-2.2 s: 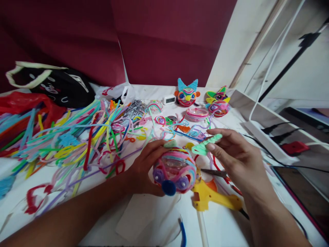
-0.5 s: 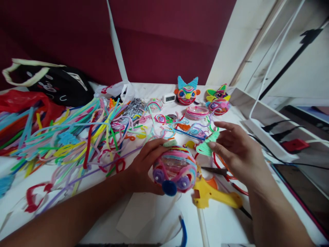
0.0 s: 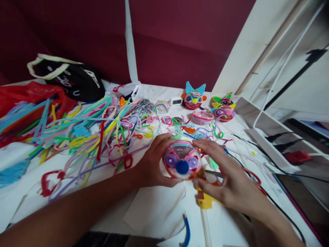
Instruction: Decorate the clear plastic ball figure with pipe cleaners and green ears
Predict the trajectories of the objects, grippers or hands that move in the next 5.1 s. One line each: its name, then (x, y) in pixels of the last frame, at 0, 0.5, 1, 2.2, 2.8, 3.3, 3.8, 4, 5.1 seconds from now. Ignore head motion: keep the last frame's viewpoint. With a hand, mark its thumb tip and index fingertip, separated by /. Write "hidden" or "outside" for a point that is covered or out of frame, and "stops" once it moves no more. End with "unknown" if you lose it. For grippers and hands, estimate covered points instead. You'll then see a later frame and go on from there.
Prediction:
clear ball figure with pink pipe cleaners and blue nose: (181, 160) (180, 152) (178, 152) (182, 152) (179, 163) (180, 163) (180, 164) (179, 163) (174, 154)
left hand: (180, 178)/(179, 142) (182, 170)/(178, 146) (181, 160)/(184, 151) (181, 180)/(181, 141) (180, 197)/(175, 140) (183, 190)/(179, 142) (184, 190)/(180, 142) (183, 190)/(177, 143) (178, 176)/(173, 134)
right hand: (196, 179)/(194, 145) (184, 175)/(188, 141) (184, 171)/(184, 144) (188, 171)/(194, 141) (191, 182)/(198, 152) (192, 178)/(198, 157) (192, 180)/(197, 159) (191, 178)/(197, 157) (229, 201)/(215, 189)

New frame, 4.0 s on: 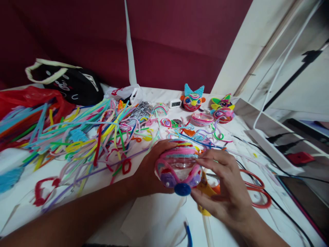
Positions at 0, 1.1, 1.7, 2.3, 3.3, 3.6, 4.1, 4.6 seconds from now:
clear ball figure with pink pipe cleaners and blue nose: (179, 168) (173, 158) (175, 161) (177, 164) stops
yellow hot glue gun: (206, 192) (206, 192) (206, 194) (209, 194) (219, 196) (245, 196) (243, 191) (245, 193)
left hand: (184, 196)/(176, 146) (179, 182)/(172, 138) (179, 188)/(175, 142) (179, 192)/(175, 146) (179, 188)/(175, 144) (179, 191)/(176, 144) (179, 192)/(175, 143) (182, 191)/(179, 144)
right hand: (192, 184)/(197, 161) (233, 207)/(217, 194) (230, 201)/(217, 187) (234, 185)/(222, 174) (235, 204)/(222, 184) (260, 214)/(242, 188) (253, 208)/(241, 187) (255, 211)/(243, 191)

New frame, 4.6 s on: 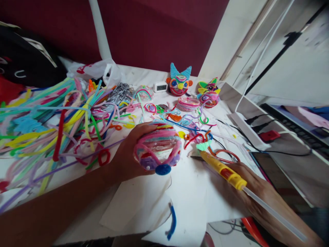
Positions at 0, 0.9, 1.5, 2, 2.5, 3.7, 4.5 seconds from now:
clear ball figure with pink pipe cleaners and blue nose: (158, 150) (159, 150) (159, 151) (159, 151) (159, 151) (160, 152) (163, 156)
yellow hot glue gun: (224, 171) (224, 168) (223, 168) (225, 173) (225, 171) (226, 172) (229, 176)
left hand: (165, 178)/(158, 128) (165, 179)/(161, 129) (165, 173)/(159, 129) (165, 173)/(159, 129) (164, 173)/(159, 130) (165, 174)/(160, 130) (162, 170)/(169, 140)
right hand: (231, 185)/(222, 169) (232, 184)/(223, 171) (229, 183)/(222, 170) (235, 187)/(223, 175) (231, 187)/(224, 172) (233, 189)/(225, 175) (235, 191)/(230, 174)

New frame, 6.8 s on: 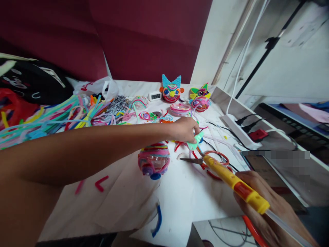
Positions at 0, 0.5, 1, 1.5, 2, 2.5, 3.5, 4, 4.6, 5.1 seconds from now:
mint green pipe cleaner ear: (194, 142) (189, 126) (187, 127) (184, 129) (183, 129) (183, 131) (182, 132) (181, 133) (181, 133) (179, 144)
yellow hot glue gun: (235, 183) (230, 181) (227, 184) (226, 182) (222, 185) (228, 184) (226, 185) (222, 186) (225, 186) (249, 189)
left hand: (194, 144)/(196, 139) (189, 128)/(182, 130) (188, 129)/(181, 132) (185, 130)/(176, 133) (184, 131)/(175, 136) (183, 132)/(173, 137) (182, 133)/(172, 139) (182, 136)/(173, 140) (183, 137)/(173, 140) (175, 143)/(179, 148)
right hand: (238, 193)/(233, 184) (228, 202)/(226, 176) (226, 200)/(223, 176) (228, 192)/(224, 175) (221, 202)/(218, 177) (226, 192)/(222, 175) (224, 194)/(221, 176) (222, 195)/(220, 177) (223, 194)/(222, 176) (233, 188)/(225, 178)

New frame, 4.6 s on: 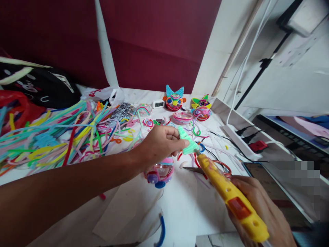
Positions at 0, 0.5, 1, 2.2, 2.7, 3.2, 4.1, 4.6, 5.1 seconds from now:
mint green pipe cleaner ear: (188, 141) (187, 152) (188, 167) (189, 167) (189, 167) (189, 167) (181, 141) (189, 146) (186, 143)
yellow hot glue gun: (231, 196) (255, 200) (250, 199) (245, 201) (247, 204) (250, 204) (201, 188) (193, 194) (193, 194)
left hand: (189, 145)/(180, 148) (184, 151)/(187, 156) (180, 184)/(184, 189) (181, 191)/(182, 184) (181, 191)/(182, 184) (178, 190)/(181, 185) (180, 144)/(179, 144) (187, 152)/(181, 155) (171, 144)/(168, 135)
right hand: (230, 205)/(227, 186) (239, 198)/(231, 188) (240, 198)/(226, 181) (239, 202)/(229, 181) (233, 203)/(223, 195) (240, 204)/(229, 198) (218, 197)/(205, 179) (207, 179)/(202, 162) (188, 146)/(190, 141)

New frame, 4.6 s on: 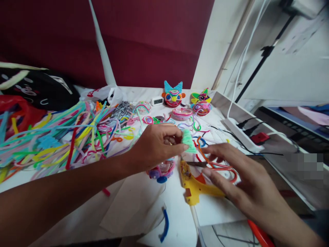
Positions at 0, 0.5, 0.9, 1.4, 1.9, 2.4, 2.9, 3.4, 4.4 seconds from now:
clear ball figure with pink pipe cleaners and blue nose: (161, 168) (161, 168) (161, 168) (162, 165) (158, 163) (155, 163) stops
mint green pipe cleaner ear: (188, 141) (185, 139) (181, 141) (184, 148) (184, 149) (180, 150) (176, 148) stops
left hand: (186, 147)/(180, 150) (169, 140)/(167, 131) (159, 196)/(160, 141) (163, 181)/(167, 150) (160, 183)/(160, 145) (159, 188)/(156, 143) (158, 186)/(156, 143) stops
right hand: (207, 172)/(202, 156) (187, 141)/(189, 136) (182, 144)/(188, 140) (185, 152)/(190, 148) (184, 154)/(187, 148) (181, 154)/(183, 148) (177, 152)/(179, 147) stops

